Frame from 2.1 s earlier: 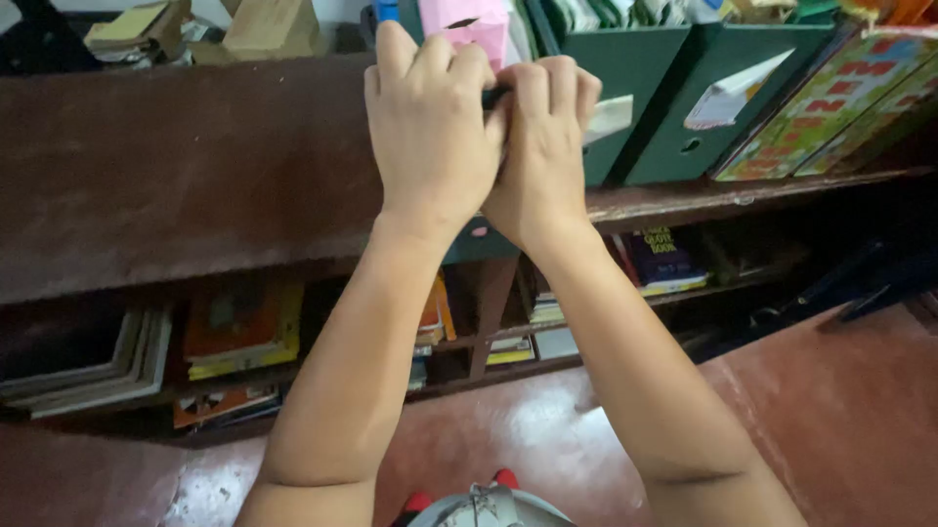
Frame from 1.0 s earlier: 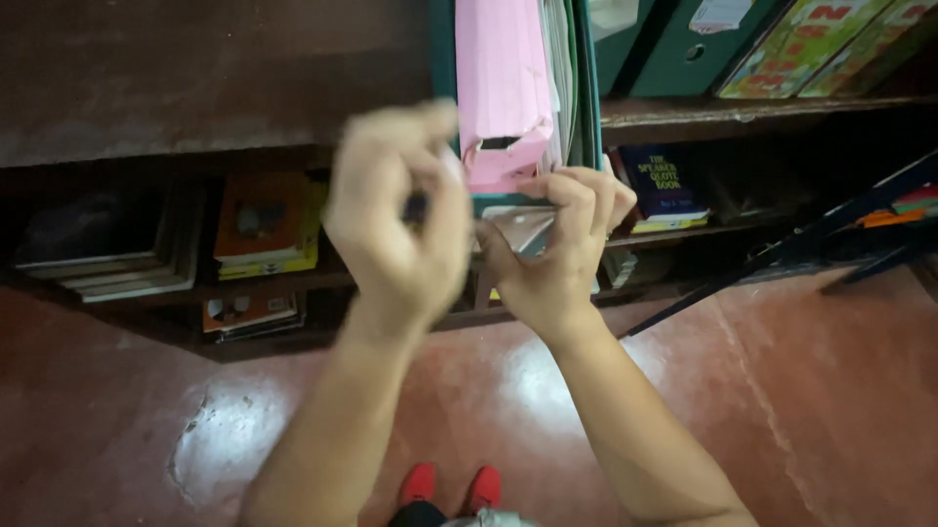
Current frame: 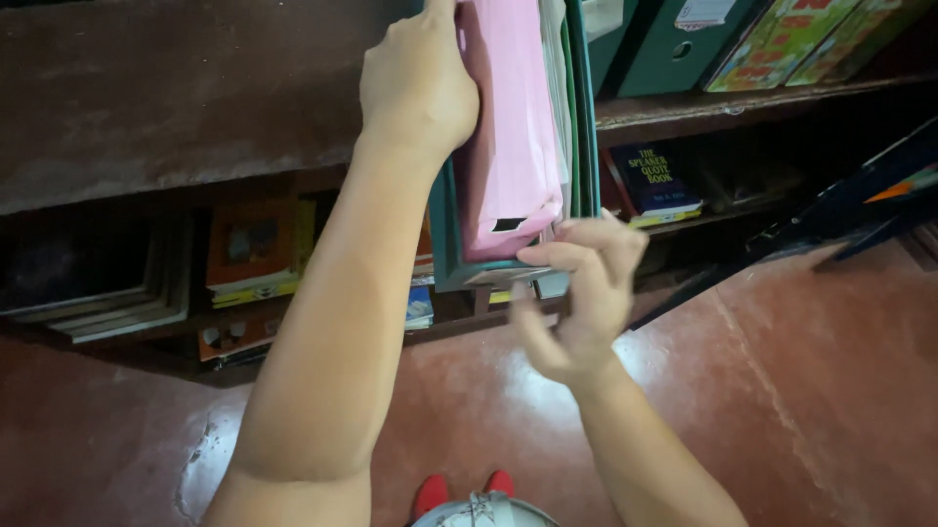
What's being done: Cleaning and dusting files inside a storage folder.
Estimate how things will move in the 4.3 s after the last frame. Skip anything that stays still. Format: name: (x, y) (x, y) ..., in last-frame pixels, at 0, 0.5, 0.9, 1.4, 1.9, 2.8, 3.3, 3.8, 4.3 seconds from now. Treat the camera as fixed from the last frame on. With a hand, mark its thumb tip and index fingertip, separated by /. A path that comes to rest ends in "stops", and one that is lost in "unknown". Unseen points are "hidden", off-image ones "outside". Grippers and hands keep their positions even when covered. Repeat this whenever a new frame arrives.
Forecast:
green file box with pink folder and papers: (516, 132) (511, 123) (507, 88) (511, 59) (517, 75) (505, 84) (525, 114) (546, 185) (609, 266)
left hand: (439, 69)/(461, 5) (458, 64)/(443, 1) (448, 58)/(446, 3) (442, 52)/(456, 8) (440, 55)/(456, 10) (441, 70)/(450, 23) (467, 129)/(481, 47) (479, 204)/(517, 127) (531, 255)/(595, 189)
right hand: (521, 292)/(525, 256) (571, 137)/(574, 54) (572, 134)/(568, 44) (588, 87)/(585, 11) (584, 57)/outside (564, 43)/outside (591, 107)/(592, 24) (615, 188)/(617, 113) (685, 265)/(693, 191)

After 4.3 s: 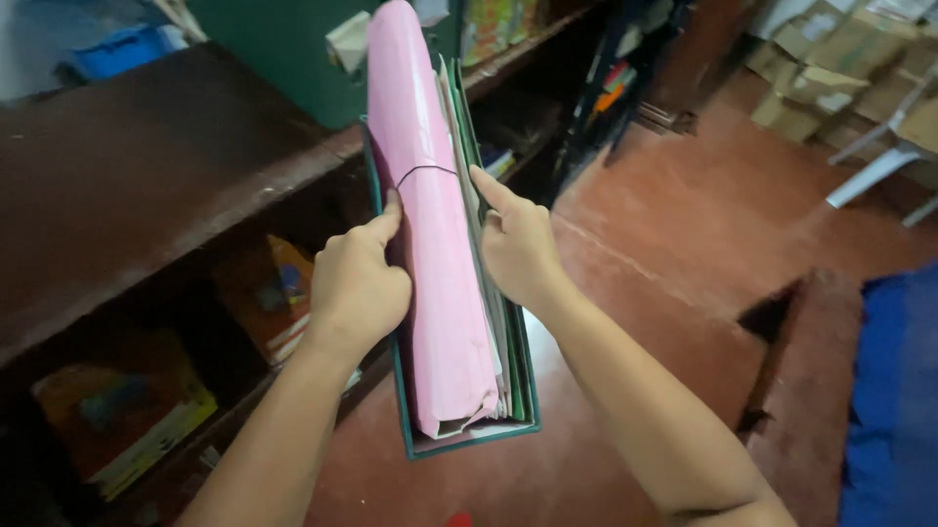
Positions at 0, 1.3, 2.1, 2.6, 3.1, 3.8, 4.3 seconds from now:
green file box with pink folder and papers: (444, 249) outside outside outside outside outside outside
left hand: (382, 271)/(404, 198) outside outside outside outside outside outside
right hand: (493, 222)/(471, 169) outside outside outside outside outside outside

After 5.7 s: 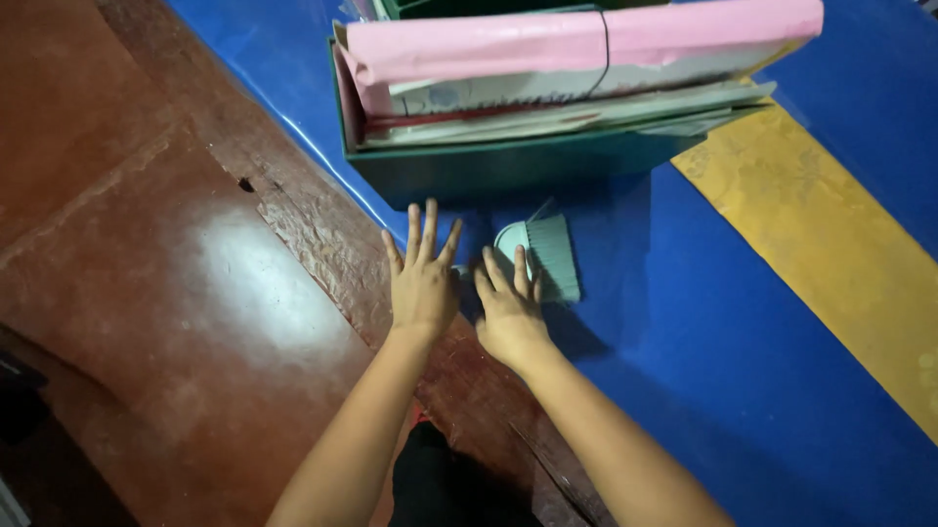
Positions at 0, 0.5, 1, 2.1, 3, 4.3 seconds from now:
green file box with pink folder and papers: (542, 105) (542, 105) (542, 105) (441, 231) (432, 241) (435, 257)
small mint-green hand brush: (528, 256) (521, 258) (427, 259) (410, 345) (15, 457) (566, 301)
left hand: (447, 273)/(459, 222) (461, 312)/(466, 284) (428, 212)/(420, 161) (317, 294)/(321, 267) (260, 287)/(307, 287) (285, 307)/(330, 322)
right hand: (479, 321)/(475, 270) (497, 310)/(477, 282) (518, 247)/(499, 239) (544, 319)/(544, 315) (389, 299)/(410, 301) (657, 269)/(673, 286)

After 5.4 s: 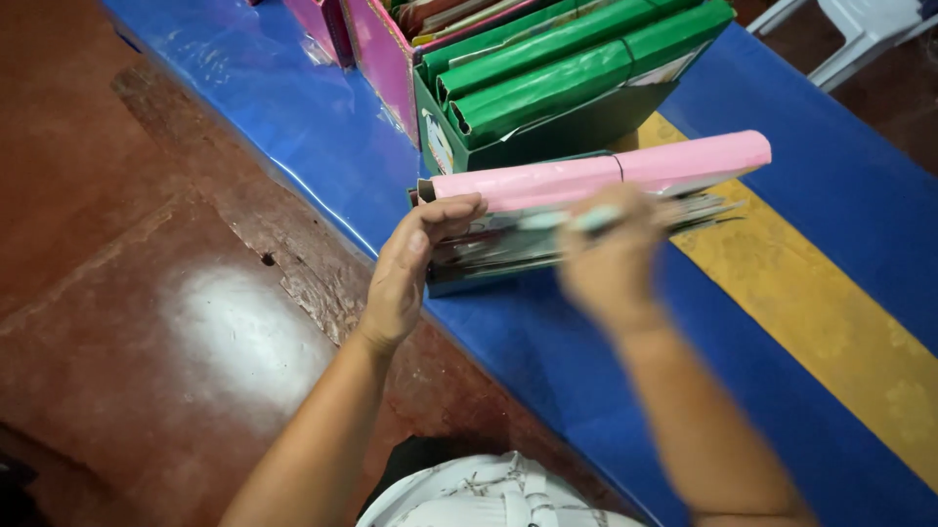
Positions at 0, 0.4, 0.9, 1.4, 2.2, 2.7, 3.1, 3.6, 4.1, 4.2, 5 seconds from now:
green file box with pink folder and papers: (572, 217) (581, 213) (578, 220) (577, 226) (593, 217) (605, 208) (609, 206) (591, 213) (587, 231) (590, 231) (589, 212)
small mint-green hand brush: (550, 224) (496, 266) (613, 228) (749, 214) (824, 201) (752, 199) (528, 260) (849, 199) (725, 221) (753, 211) (746, 203)
left hand: (419, 232)/(470, 208) (398, 211)/(477, 206) (410, 216)/(484, 201) (505, 261)/(526, 220) (535, 251)/(534, 225) (488, 239)/(512, 226) (489, 234)/(491, 204) (536, 280)/(547, 255) (560, 310)/(553, 290) (563, 312)/(556, 288) (530, 297)/(524, 243)
right hand: (574, 217)/(587, 211) (494, 249)/(506, 265) (635, 210)/(648, 225) (788, 194)/(807, 197) (850, 180)/(883, 182) (770, 185)/(796, 181) (524, 245)/(549, 253) (876, 185)/(918, 181) (742, 202)/(765, 211) (757, 188)/(783, 203) (751, 180)/(787, 187)

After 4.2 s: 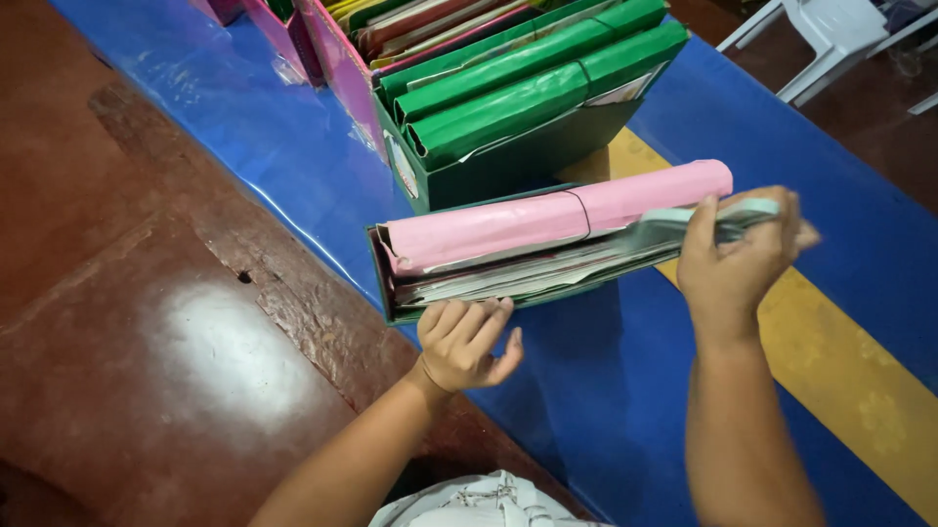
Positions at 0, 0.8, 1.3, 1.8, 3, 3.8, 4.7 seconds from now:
green file box with pink folder and papers: (539, 249) (538, 229) (533, 231) (531, 227) (527, 231) (539, 220) (538, 213)
small mint-green hand brush: (692, 222) (682, 216) (479, 264) (575, 236) (711, 192) (480, 253) (633, 210)
left hand: (517, 328)/(509, 306) (489, 315)/(476, 263) (448, 302)/(461, 291) (494, 288)/(503, 276) (488, 292)/(496, 270) (433, 293)/(428, 292) (434, 292)/(427, 260)
right hand: (694, 201)/(717, 214) (686, 193)/(716, 200) (478, 247)/(499, 251) (586, 227)/(605, 222) (718, 174)/(745, 174) (481, 232)/(501, 246) (642, 187)/(669, 198)

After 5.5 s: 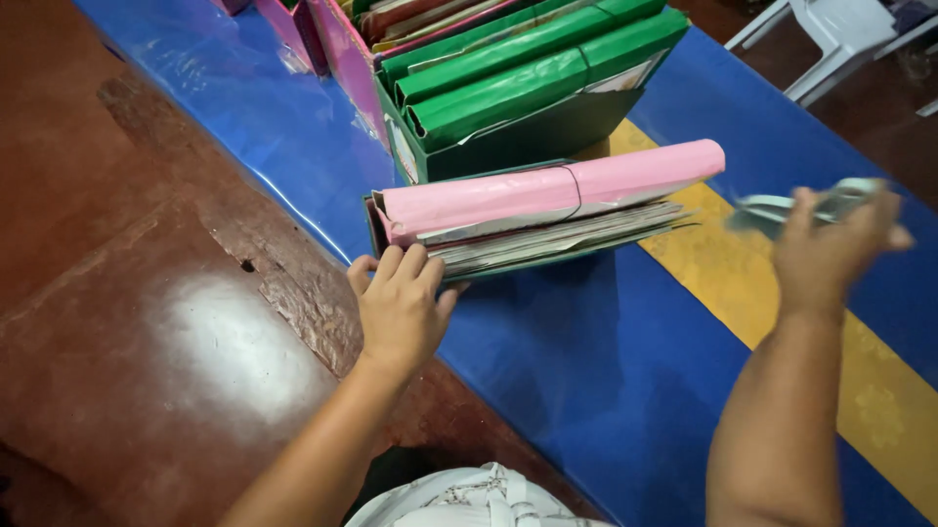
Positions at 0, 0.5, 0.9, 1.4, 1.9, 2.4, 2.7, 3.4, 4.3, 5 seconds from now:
green file box with pink folder and papers: (535, 220) (534, 213) (534, 212) (535, 209) (519, 209) (516, 206) (523, 213) (543, 218) stops
small mint-green hand brush: (794, 211) (539, 237) (670, 199) (667, 198) (546, 228) (689, 217) (708, 212) (541, 263) (583, 235) (639, 226)
left hand: (453, 281)/(439, 269) (462, 274)/(449, 274) (471, 277)/(456, 274) (463, 276)/(456, 264) (451, 286)/(448, 268) (459, 289)/(452, 260) (463, 310)/(445, 271) (448, 285)/(448, 248) (431, 278)/(437, 236) (542, 276)/(525, 234)
right hand: (814, 195)/(843, 184) (551, 220)/(568, 237) (677, 176)/(693, 192) (684, 176)/(685, 185) (568, 219)/(574, 223) (704, 199)/(735, 209) (725, 193)/(751, 202) (552, 243)/(580, 259) (610, 222)/(619, 227) (659, 206)/(684, 217)

